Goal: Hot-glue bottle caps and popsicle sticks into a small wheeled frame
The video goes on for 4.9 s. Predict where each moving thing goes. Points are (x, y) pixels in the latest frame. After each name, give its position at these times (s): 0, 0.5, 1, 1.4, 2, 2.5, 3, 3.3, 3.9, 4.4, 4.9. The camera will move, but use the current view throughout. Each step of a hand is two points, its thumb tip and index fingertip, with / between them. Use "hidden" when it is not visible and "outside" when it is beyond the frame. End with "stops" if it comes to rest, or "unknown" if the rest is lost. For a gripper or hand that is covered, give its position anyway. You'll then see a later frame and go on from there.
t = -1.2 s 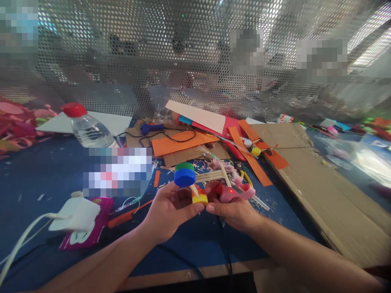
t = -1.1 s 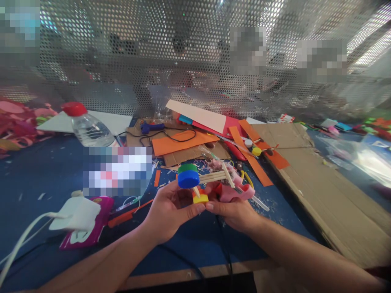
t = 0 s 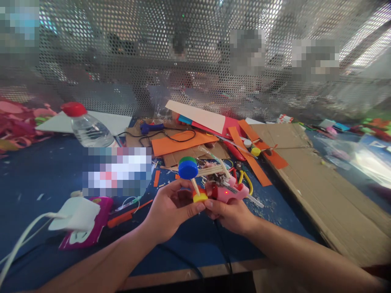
bottle cap and stick wheeled frame: (195, 183) (196, 183) (196, 183) (193, 182) (189, 179) (184, 176) (182, 185) (187, 185) (188, 181) (191, 187) (189, 189)
pink hot glue gun: (232, 191) (231, 193) (232, 194) (234, 192) (234, 191) (235, 183) (232, 189) (235, 184) (243, 170) (242, 170) (235, 170)
left hand: (207, 206)/(199, 194) (207, 207)/(198, 195) (207, 207)/(198, 195) (206, 206)/(199, 193) (204, 203)/(197, 191) (199, 199)/(196, 185) (203, 202)/(198, 186) (197, 194)/(192, 181) (185, 179)/(181, 172) (184, 191)/(186, 185) (180, 192)/(185, 180)
right hand: (206, 201)/(205, 197) (205, 202)/(205, 197) (205, 202)/(204, 197) (207, 204)/(208, 198) (207, 198)/(201, 193) (214, 184)/(214, 187) (205, 210)/(199, 196) (209, 192)/(205, 183) (224, 168)/(227, 174) (227, 165)/(232, 180) (220, 171)/(225, 181)

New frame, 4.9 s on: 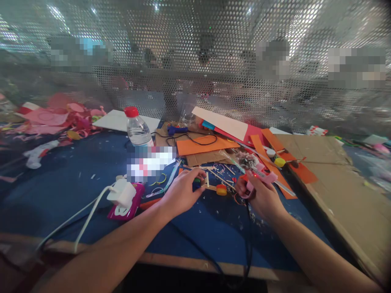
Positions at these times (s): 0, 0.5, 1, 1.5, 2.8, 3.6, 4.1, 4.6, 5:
bottle cap and stick wheeled frame: (210, 186) (206, 183) (204, 180) (208, 184) (206, 182) (208, 184) (210, 182) (210, 181) (210, 185)
pink hot glue gun: (260, 173) (251, 175) (251, 176) (262, 166) (250, 158) (254, 158) (251, 158) (252, 158) (253, 163)
left hand: (202, 188)/(207, 178) (198, 185)/(205, 171) (196, 181)/(202, 164) (201, 185)/(209, 168) (197, 186)/(202, 165) (200, 184)/(205, 168) (203, 183)/(203, 165) (203, 183)/(202, 165) (201, 184)/(206, 173)
right hand: (244, 172)/(248, 184) (243, 172)/(243, 182) (244, 172)/(238, 178) (258, 166)/(253, 167) (243, 172)/(240, 178) (242, 171)/(243, 173) (247, 169)/(241, 172) (245, 169)/(242, 173) (244, 173)/(244, 170)

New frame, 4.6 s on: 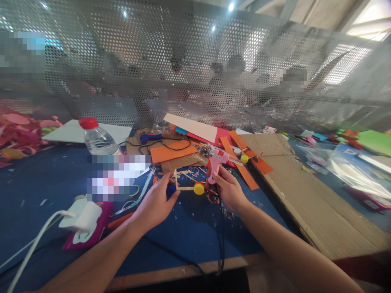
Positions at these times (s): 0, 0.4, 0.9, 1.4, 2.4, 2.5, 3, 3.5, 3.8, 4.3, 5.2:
bottle cap and stick wheeled frame: (185, 187) (184, 191) (187, 188) (184, 190) (186, 192) (187, 192) (181, 192) (180, 192) (177, 195) (175, 197) (161, 197)
pink hot glue gun: (217, 160) (219, 165) (219, 166) (220, 166) (216, 169) (218, 169) (221, 168) (224, 162) (222, 162) (223, 162) (373, 122)
left hand: (177, 190)/(176, 172) (175, 192)/(179, 180) (182, 191)/(180, 177) (179, 189)/(179, 178) (181, 190)/(182, 188) (180, 189)/(182, 188) (175, 187)/(180, 183) (173, 185)/(178, 182) (172, 187)/(178, 180) (165, 191)/(168, 166) (200, 242)/(194, 242)
right hand: (212, 171)/(211, 175) (212, 174)/(212, 172) (211, 175)/(212, 172) (209, 175)/(211, 172) (203, 181)/(207, 178) (203, 180)/(207, 178) (208, 177)/(210, 174) (211, 172)/(216, 170) (217, 177)/(217, 171) (218, 183)/(216, 167) (339, 131)/(352, 132)

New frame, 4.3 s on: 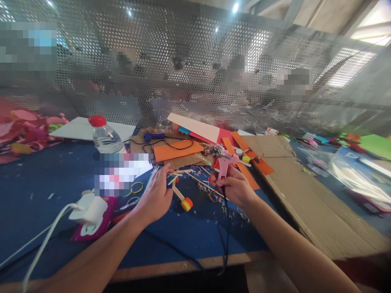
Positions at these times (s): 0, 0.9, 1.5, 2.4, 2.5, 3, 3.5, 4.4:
bottle cap and stick wheeled frame: (179, 194) (170, 191) stops
pink hot glue gun: (225, 161) (373, 126) (276, 186) (259, 176) (260, 176) (261, 176) (254, 180) hidden
left hand: (168, 188)/(172, 165) (203, 238)/(196, 238) (205, 239)/(201, 232) (197, 220)/(194, 218) (196, 220)/(194, 218) (199, 222)/(194, 219) (198, 222)/(195, 219) (197, 219)/(194, 219)
right hand: (221, 182)/(219, 166) (341, 134)/(354, 135) (274, 189)/(271, 186) (263, 184)/(266, 183) (261, 183)/(265, 184) (261, 189)/(264, 194) (256, 191)/(258, 195) (236, 179)/(232, 176)

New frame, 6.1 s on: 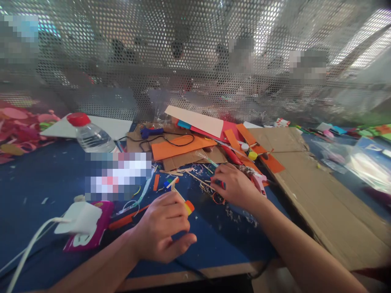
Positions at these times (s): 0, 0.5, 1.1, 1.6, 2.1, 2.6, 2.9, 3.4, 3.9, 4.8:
bottle cap and stick wheeled frame: (179, 195) (179, 195) (179, 195) (179, 195) (179, 195) (179, 195) (179, 195) (179, 195) (179, 195) (182, 176)
long thin wooden stick: (203, 182) (207, 184) (179, 242) (184, 224) (182, 226) (178, 214) (173, 202) (178, 199) (218, 139) (206, 145)
red and black utility knife: hidden hidden hidden hidden (220, 141) (230, 139) (230, 165) (235, 176) (255, 164) (244, 168)
left hand: (196, 234)/(187, 236) (206, 249)/(188, 249) (203, 253)/(189, 253) (181, 217)/(182, 237) (179, 219)/(179, 236) (173, 205)/(182, 225) (164, 198)/(183, 210) (174, 204)/(192, 201) unknown
right hand: (213, 182)/(211, 183) (211, 186)/(214, 190) (205, 248)/(204, 242) (211, 200)/(210, 204) (222, 148)/(223, 144) (234, 146)/(231, 143) (231, 173)/(218, 159) (223, 182)/(225, 182) (241, 162)/(245, 164) (231, 165)/(233, 167)

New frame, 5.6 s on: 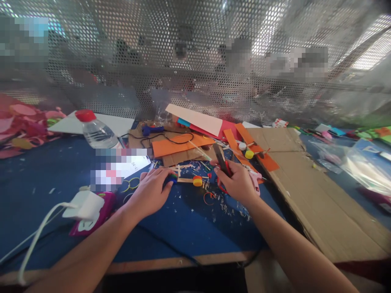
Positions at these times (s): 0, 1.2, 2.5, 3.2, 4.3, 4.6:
bottle cap and stick wheeled frame: (185, 179) (178, 180) (171, 194) (177, 192) stops
red and black utility knife: (223, 164) (214, 170) (179, 157) (212, 169) (203, 168) (205, 168)
left hand: (171, 180)/(175, 176) (169, 184)/(172, 176) (178, 194)/(179, 187) (175, 189)/(177, 184) stops
right hand: (214, 169)/(211, 165) (210, 176)/(213, 180) (178, 164)/(179, 162) (207, 178)/(211, 182) (191, 180)/(195, 179) (192, 178)/(197, 179)

